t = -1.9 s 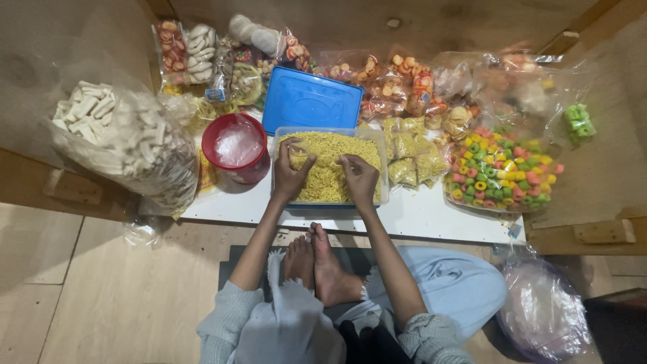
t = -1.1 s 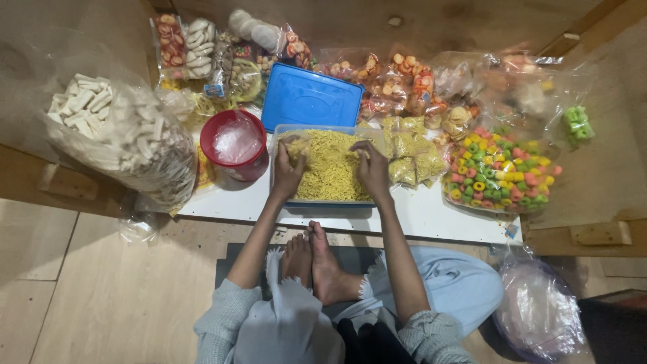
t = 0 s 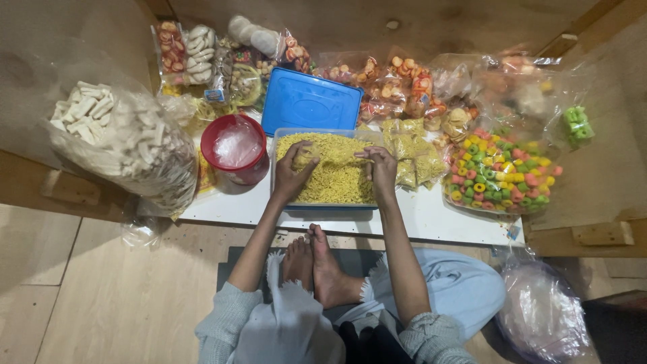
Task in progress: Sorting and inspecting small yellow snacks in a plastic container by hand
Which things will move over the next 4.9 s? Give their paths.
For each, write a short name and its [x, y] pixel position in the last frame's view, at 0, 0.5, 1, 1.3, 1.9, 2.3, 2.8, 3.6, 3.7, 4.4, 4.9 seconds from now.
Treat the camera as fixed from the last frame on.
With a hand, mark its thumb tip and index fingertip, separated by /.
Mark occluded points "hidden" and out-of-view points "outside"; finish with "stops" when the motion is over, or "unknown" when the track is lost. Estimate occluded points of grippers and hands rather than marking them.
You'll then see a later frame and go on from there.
left hand: [320, 161]/[312, 143] [327, 173]/[319, 148] [319, 163]/[300, 148] [307, 156]/[303, 137] [323, 165]/[315, 153] [328, 173]/[319, 157] [323, 165]/[320, 156] [306, 151]/[306, 141] [307, 152]/[307, 143] [315, 157]/[319, 150] [312, 154]/[315, 152]
right hand: [372, 151]/[366, 147] [350, 151]/[339, 151] [365, 151]/[357, 148] [354, 156]/[346, 155] [367, 152]/[360, 148] [360, 144]/[353, 140] [343, 156]/[332, 156] [352, 156]/[344, 155] [355, 154]/[347, 152] [359, 142]/[351, 138] [359, 156]/[366, 138]

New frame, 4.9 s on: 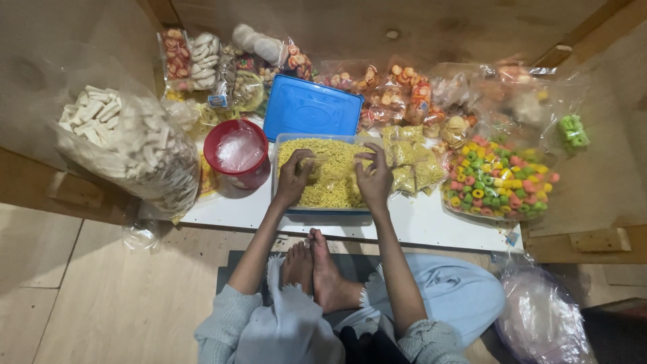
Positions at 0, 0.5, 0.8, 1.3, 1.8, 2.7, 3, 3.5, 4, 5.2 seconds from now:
small clear plastic bag of yellow snacks: [323, 164] [321, 172] [318, 171] [321, 174] [321, 177] [325, 176] [327, 175] [320, 170] [321, 171] [417, 130]
left hand: [313, 160]/[316, 158] [318, 164]/[317, 163] [318, 163]/[316, 160] [318, 166]/[315, 166] [320, 168]/[320, 166] [313, 162]/[312, 161] [311, 160]/[309, 160] [324, 173]/[317, 158] [321, 170]/[315, 158] [243, 188]/[240, 186]
right hand: [360, 163]/[366, 145] [326, 164]/[324, 165] [330, 164]/[328, 166] [326, 166]/[325, 166] [324, 167]/[324, 166] [333, 164]/[334, 165] [336, 162]/[336, 166] [348, 159]/[346, 159] [324, 170]/[331, 159] [403, 156]/[416, 150]

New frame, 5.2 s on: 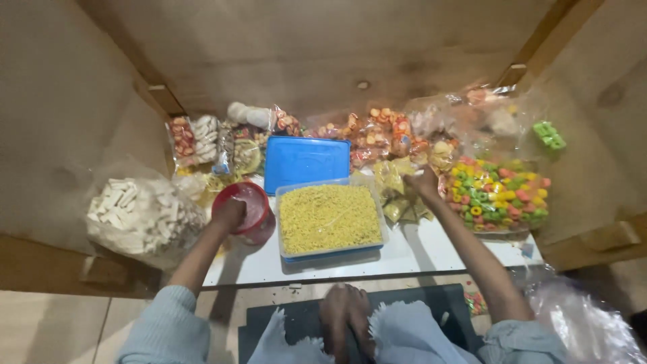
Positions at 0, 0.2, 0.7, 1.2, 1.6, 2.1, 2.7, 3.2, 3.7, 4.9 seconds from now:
small clear plastic bag: hidden [247, 194] [294, 179] [330, 195] [339, 195] [328, 200] [332, 198] [322, 195] [337, 204] [339, 205]
left hand: [244, 216]/[241, 214] [266, 201]/[253, 186] [284, 169]/[285, 166] [317, 190]/[316, 190] [326, 197]/[321, 189] [332, 199]/[323, 204] [328, 198]/[322, 201] [322, 197]/[317, 202] [337, 211]/[347, 188] [346, 207]/[332, 184]
right hand: [403, 175]/[416, 167] [394, 183]/[414, 176] [390, 182]/[391, 173] [334, 206]/[339, 184] [351, 192]/[361, 180] [331, 198]/[329, 195] [338, 200]/[333, 196] [330, 201]/[328, 196] [338, 206]/[338, 200] [366, 201]/[374, 195]

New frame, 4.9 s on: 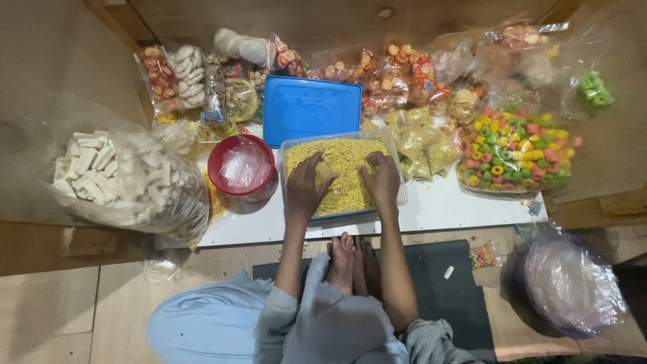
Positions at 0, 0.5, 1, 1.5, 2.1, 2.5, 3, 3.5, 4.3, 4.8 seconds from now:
small clear plastic bag: [332, 174] [328, 169] [330, 165] stops
left hand: [339, 174]/[322, 151] [329, 169]/[313, 152] [331, 170]/[311, 149] [329, 170]/[311, 150] [331, 171]/[314, 149] [331, 171]/[314, 148] [333, 173]/[315, 150] [335, 176]/[318, 153] [307, 164]/[306, 146] [320, 167]/[307, 147]
right hand: [359, 168]/[367, 161] [358, 172]/[356, 174] [373, 156]/[373, 153] [393, 151]/[386, 148] [362, 156]/[357, 155] [367, 159]/[363, 157] [380, 153]/[375, 151] [378, 150]/[372, 148] [393, 151]/[388, 149] [373, 158]/[369, 157]

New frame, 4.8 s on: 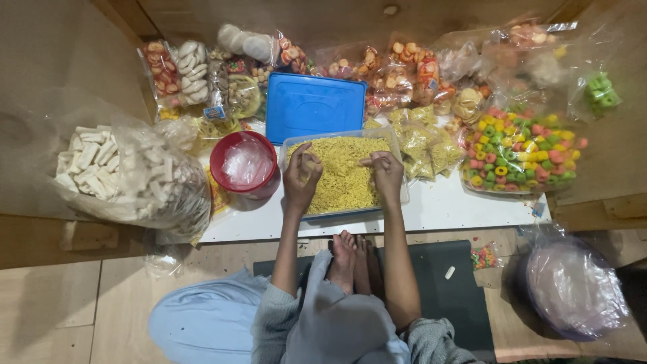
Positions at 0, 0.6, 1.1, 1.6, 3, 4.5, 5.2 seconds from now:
small clear plastic bag: [333, 162] [336, 162] [335, 166] [339, 164] [337, 163] [341, 172] [335, 161]
left hand: [322, 165]/[310, 145] [322, 165]/[312, 153] [342, 178]/[326, 157] [332, 170]/[324, 154] [328, 167]/[317, 153] [343, 183]/[335, 173] [312, 164]/[295, 149]
right hand: [376, 157]/[371, 155] [382, 157]/[378, 154] [377, 151]/[373, 149] [371, 150]/[364, 148] [380, 155]/[374, 153] [361, 158]/[356, 157] [393, 146]/[385, 146]

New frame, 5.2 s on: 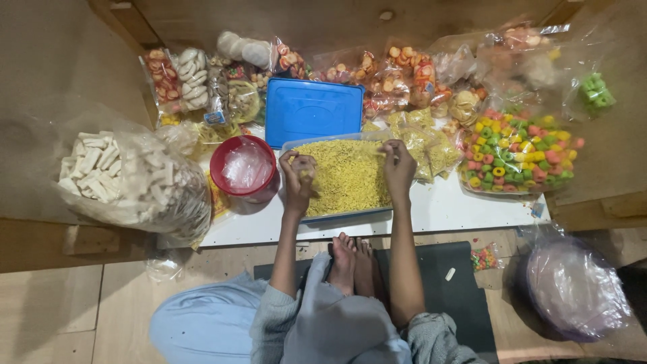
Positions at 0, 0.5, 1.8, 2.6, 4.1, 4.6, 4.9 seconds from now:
left hand: [310, 165]/[294, 151] [306, 161]/[307, 148] [332, 173]/[318, 157] [327, 174]/[317, 149] [337, 179]/[325, 157] [337, 176]/[326, 159] [335, 174]/[330, 159]
right hand: [390, 147]/[382, 147] [359, 152]/[354, 154] [379, 146]/[373, 144] [384, 139]/[377, 138] [372, 155]/[367, 152] [380, 149]/[375, 145] [378, 143]/[371, 142]

